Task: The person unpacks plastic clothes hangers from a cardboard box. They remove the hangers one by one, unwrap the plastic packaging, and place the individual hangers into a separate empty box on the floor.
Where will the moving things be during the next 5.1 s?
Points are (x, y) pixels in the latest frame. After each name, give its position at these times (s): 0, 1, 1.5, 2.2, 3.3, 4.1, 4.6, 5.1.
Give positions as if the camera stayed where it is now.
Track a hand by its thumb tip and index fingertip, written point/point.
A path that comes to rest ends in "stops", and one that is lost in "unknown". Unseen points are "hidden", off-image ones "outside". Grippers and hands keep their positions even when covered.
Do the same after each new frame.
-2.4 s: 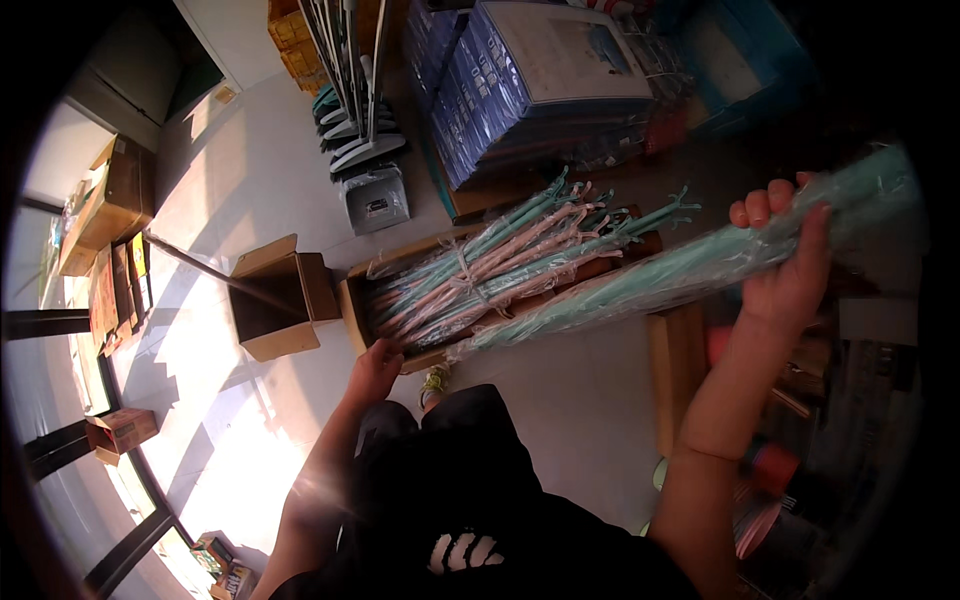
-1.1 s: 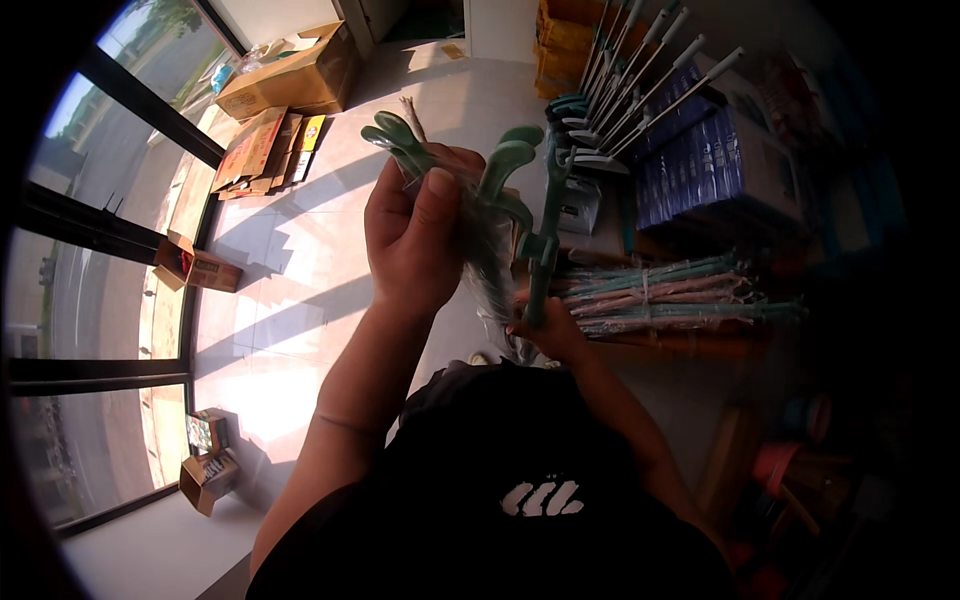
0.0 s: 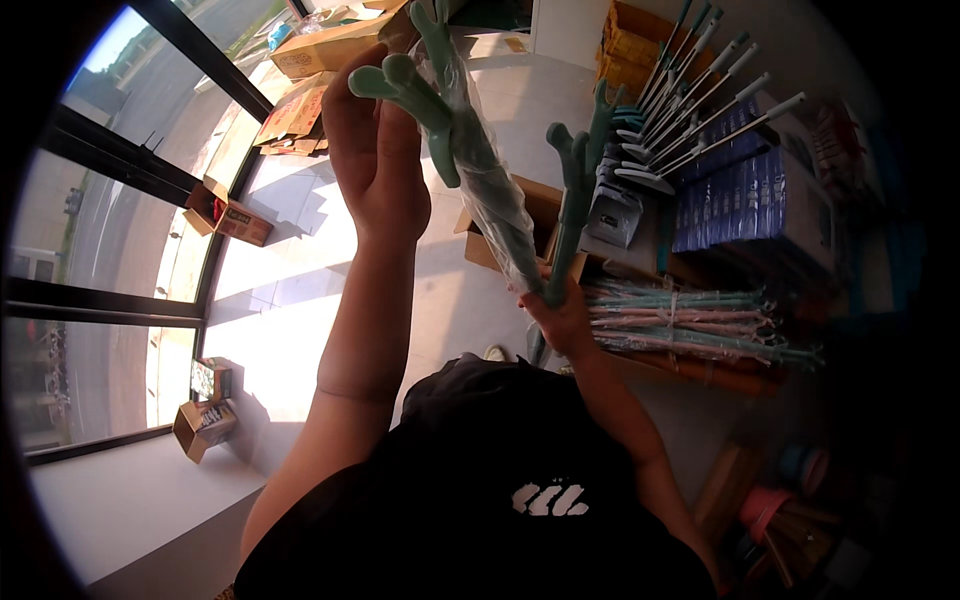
green forked clothes pole in plastic sleeve: (518, 252) (514, 262) (500, 266) (495, 285) (505, 293) (538, 310) (537, 316) (533, 335)
green forked clothes pole in plastic sleeve: (561, 262) (557, 270) (552, 280) (545, 294) (557, 300) (617, 314) stops
left hand: (391, 105)/(405, 58) (427, 163)/(411, 160) (379, 219)/(397, 129) (349, 154)/(338, 115) (426, 154)/(413, 140) (557, 284)/(531, 260) (529, 305)/(528, 243) (530, 293)/(538, 257)
right hand: (519, 295)/(523, 271) (522, 292)/(531, 277) (517, 302)/(527, 284) (511, 322)/(517, 299) (517, 323)/(522, 303) (546, 319)/(567, 287) (554, 311)/(567, 303) (561, 311)/(572, 303)

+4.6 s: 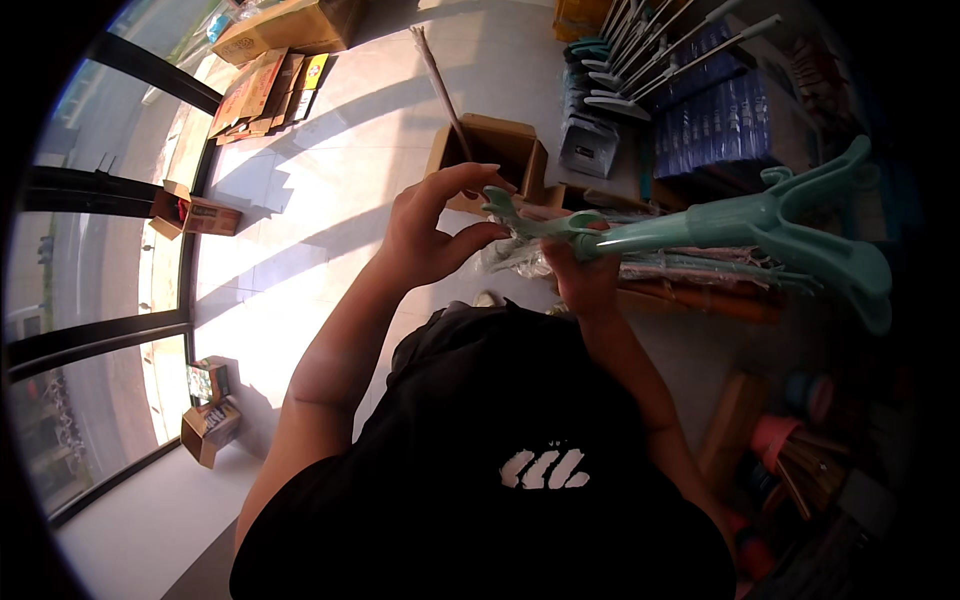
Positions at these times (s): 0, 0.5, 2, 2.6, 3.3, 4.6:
green forked clothes pole in plastic sleeve: (518, 247) (515, 268) (488, 237) (497, 232) (507, 231) (486, 224)
green forked clothes pole in plastic sleeve: (615, 240) (613, 235) (599, 241) (593, 226) (575, 215) (565, 211)
left hand: (506, 235)/(493, 164) (506, 221)/(508, 181) (485, 191)/(493, 203) (499, 194)/(501, 203) (517, 212)/(524, 192) (488, 152)/(498, 143)
right hand: (536, 241)/(550, 230) (544, 240)/(555, 230) (579, 213)/(604, 209) (576, 207)/(604, 196) (572, 209)/(599, 146) (589, 192)/(582, 165)

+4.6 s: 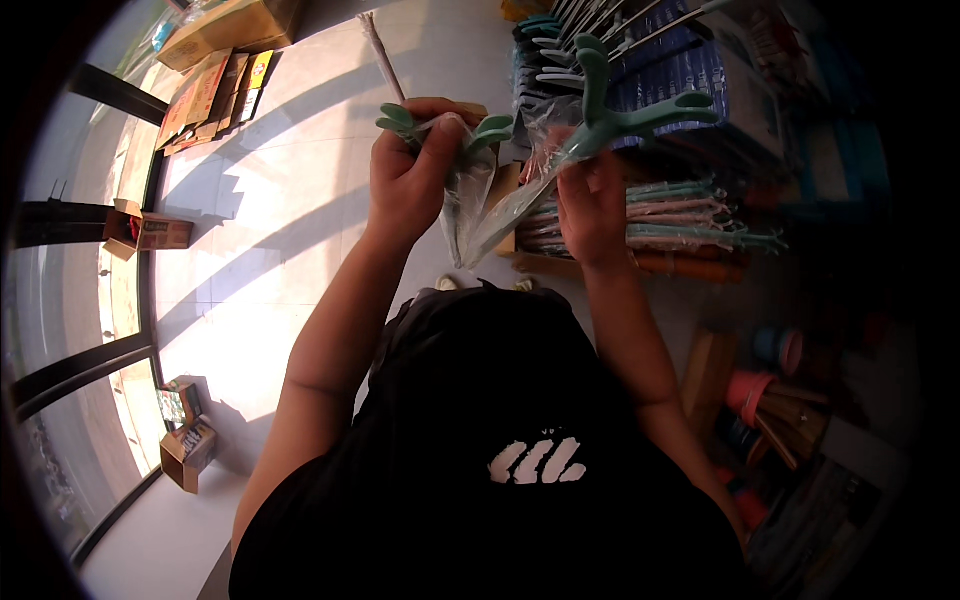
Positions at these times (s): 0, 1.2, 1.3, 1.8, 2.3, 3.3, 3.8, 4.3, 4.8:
green forked clothes pole in plastic sleeve: (456, 202) (511, 174) (492, 158) (557, 158) (598, 193) (553, 186) (537, 194) (521, 194) (491, 210)
green forked clothes pole in plastic sleeve: (537, 183) (555, 169) (566, 169) (610, 148) (610, 148) (658, 158) (608, 168) (574, 176) (545, 189)
left hand: (454, 127)/(464, 117) (565, 27)/(563, 54) outside/(511, 11) outside (484, 210)/(485, 177) (537, 208)/(532, 171) (545, 175)/(550, 127) (519, 146)/(519, 107) (485, 220)/(467, 162)
right hand: (562, 162)/(552, 135) (509, 190)/(512, 187) (527, 183)/(527, 185) (569, 131)/(574, 124) (690, 137)/(676, 101) (586, 164)/(590, 148) (542, 184)/(541, 182) (519, 195)/(511, 185) (495, 214)/(498, 182)

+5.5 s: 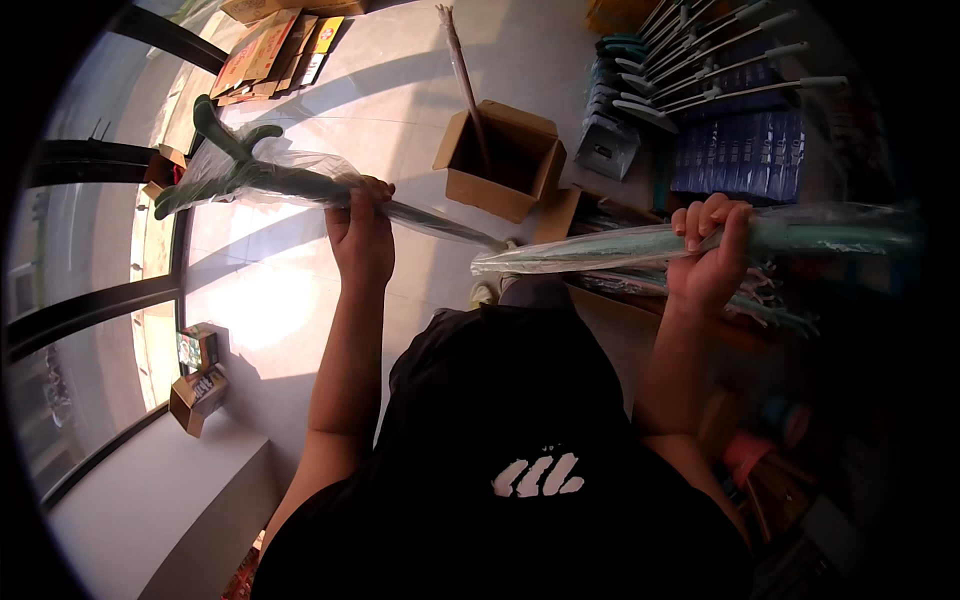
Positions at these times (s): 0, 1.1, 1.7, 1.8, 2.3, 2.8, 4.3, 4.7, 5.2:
green forked clothes pole in plastic sleeve: (367, 201) (432, 107) (449, 133) (450, 133) (480, 99) (453, 108) (468, 111) stops
green forked clothes pole in plastic sleeve: (682, 240) (611, 150) (593, 135) (593, 129) (563, 85) (594, 142) (595, 123) stops
left hand: (361, 190)/(368, 185) (419, 100)/(415, 108) (440, 128)/(440, 139) (444, 126)/(442, 138) (490, 103)/(481, 112) (460, 111)/(452, 118) outside (265, 527)/(302, 413) outside/(294, 596)
right hand: (746, 210)/(719, 222) (617, 149)/(612, 164) (587, 138)/(586, 154) (588, 132)/(587, 146) (543, 97)/(547, 106) (587, 150)/(586, 163) (595, 273)/(601, 272) (596, 282)/(600, 282) (598, 374)/(604, 372)

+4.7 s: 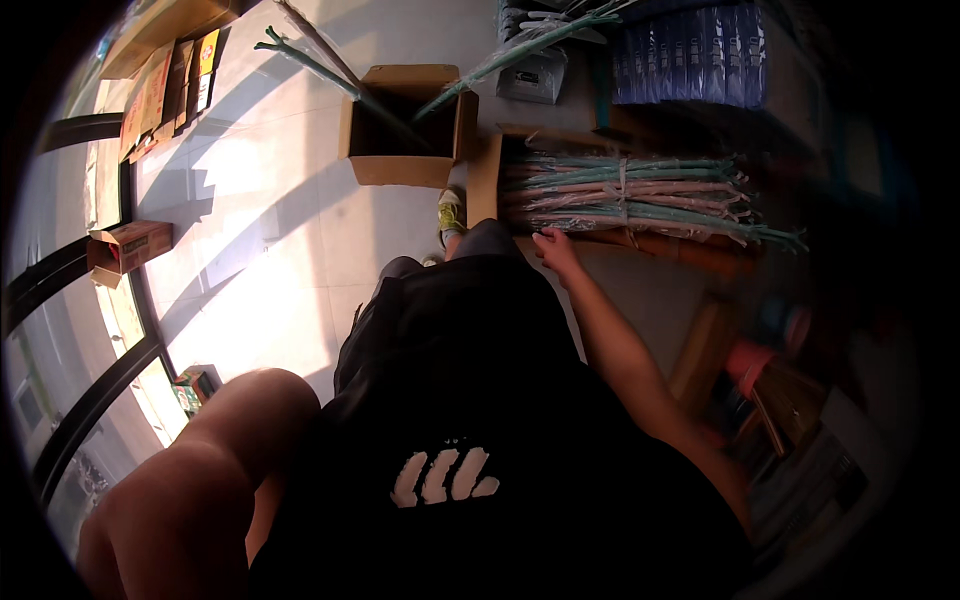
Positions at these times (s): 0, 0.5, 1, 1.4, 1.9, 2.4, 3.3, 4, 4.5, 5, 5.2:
green forked clothes pole in plastic sleeve: (653, 214) (653, 214) (653, 214) (653, 214) (653, 214) (692, 220) (752, 230) (772, 236) (816, 280) (892, 405) (838, 344)
pink forked clothes pole in plastic sleeve: hidden hidden hidden hidden hidden (659, 227) (734, 238) (756, 243) (803, 285) (902, 433) (839, 315)
left hand: outside outside (519, 336)/(525, 285) (513, 300)/(502, 299) (519, 338)/(507, 340) (530, 337)/(516, 335) (542, 321)/(530, 321) (512, 347)/(500, 351) (577, 277)/(562, 268) (680, 285)/(676, 261) (673, 313)/(682, 287)
right hand: (532, 237)/(539, 233) (558, 332)/(566, 325) (611, 319)/(612, 316) (699, 260)/(695, 261) (706, 212)/(703, 227) (713, 221)/(712, 224) (810, 243)/(811, 245) (855, 262)/(855, 268) unknown

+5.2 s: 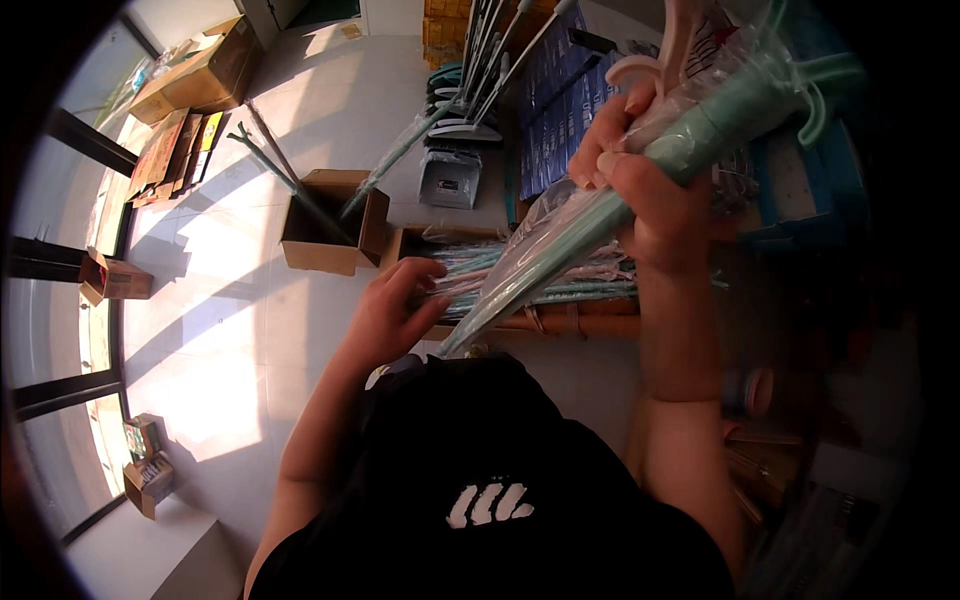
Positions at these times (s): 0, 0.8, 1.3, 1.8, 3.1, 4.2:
green forked clothes pole in plastic sleeve: (585, 228) (226, 287) (197, 286) (196, 285) (236, 318) (239, 313)
pink forked clothes pole in plastic sleeve: (578, 202) (296, 224) (287, 243) (314, 263) (330, 309) (316, 305)
left hand: (440, 301)/(441, 272) (297, 284)/(256, 248) (234, 293)/(234, 267) (220, 288)/(229, 261) (277, 319)/(274, 287) (283, 318)/(271, 290)
right hand: (609, 164)/(622, 98) (183, 317)/(208, 230) (240, 315)/(237, 264) (261, 298)/(267, 285) (258, 316)/(274, 268) (237, 281)/(238, 257)

